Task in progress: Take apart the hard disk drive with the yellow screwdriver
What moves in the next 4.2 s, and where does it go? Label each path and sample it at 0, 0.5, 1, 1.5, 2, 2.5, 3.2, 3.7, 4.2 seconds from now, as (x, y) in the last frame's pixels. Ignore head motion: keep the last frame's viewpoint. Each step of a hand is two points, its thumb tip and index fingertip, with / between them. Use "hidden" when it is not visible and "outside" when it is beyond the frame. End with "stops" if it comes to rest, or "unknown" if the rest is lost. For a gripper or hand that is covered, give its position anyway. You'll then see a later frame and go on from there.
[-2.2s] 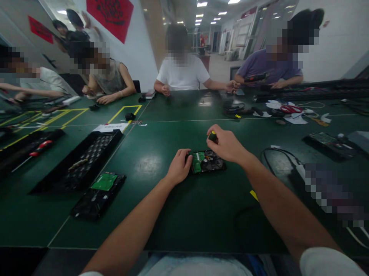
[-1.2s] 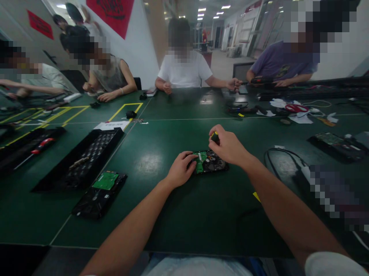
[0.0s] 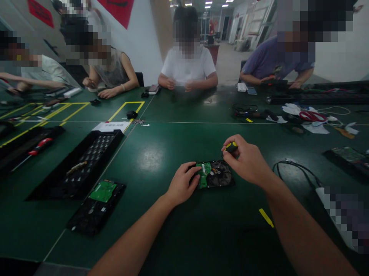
yellow and black screwdriver: (231, 148) (232, 149) (227, 152) (227, 153) (226, 154) (226, 154) (224, 155) (220, 155) (217, 155)
left hand: (198, 176)/(202, 167) (198, 176)/(202, 166) (202, 181)/(202, 166) (204, 185)/(204, 170) stops
right hand: (224, 152)/(225, 146) (225, 153)/(226, 147) (222, 157)/(221, 150) (222, 156)/(221, 150) (223, 159)/(220, 152) (221, 158)/(220, 149) (216, 156)/(216, 147) (218, 156)/(213, 141) (217, 155)/(210, 141)

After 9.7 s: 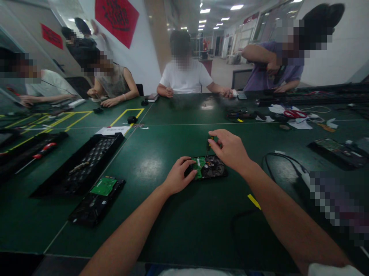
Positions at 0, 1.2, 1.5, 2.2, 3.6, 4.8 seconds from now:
left hand: (195, 171)/(197, 162) (196, 171)/(197, 162) (196, 171)/(197, 162) (197, 172)/(196, 158) (198, 175)/(197, 160) (200, 180)/(197, 158)
right hand: (210, 141)/(208, 135) (209, 140)/(210, 136) (210, 141)/(209, 136) (211, 140)/(209, 135) (208, 137)/(205, 139) (206, 140)/(207, 143)

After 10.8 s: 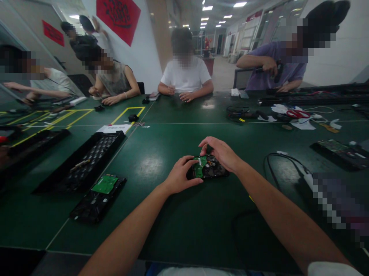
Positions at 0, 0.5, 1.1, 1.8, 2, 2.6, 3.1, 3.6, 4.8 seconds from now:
right hand: (207, 138)/(201, 146) (211, 132)/(200, 142) (206, 137)/(203, 145) (207, 137)/(204, 145) (210, 134)/(203, 144) (207, 136)/(205, 140) (212, 134)/(202, 143) (207, 135)/(206, 139) (209, 134)/(202, 140)

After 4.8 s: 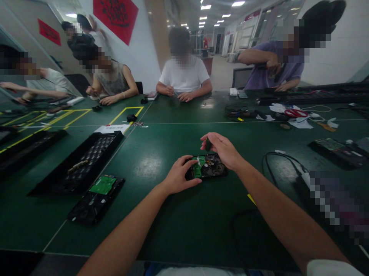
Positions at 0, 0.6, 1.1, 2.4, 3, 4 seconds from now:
right hand: (209, 134)/(202, 139) (207, 137)/(207, 137) (208, 141)/(206, 137) (212, 140)/(208, 134) stops

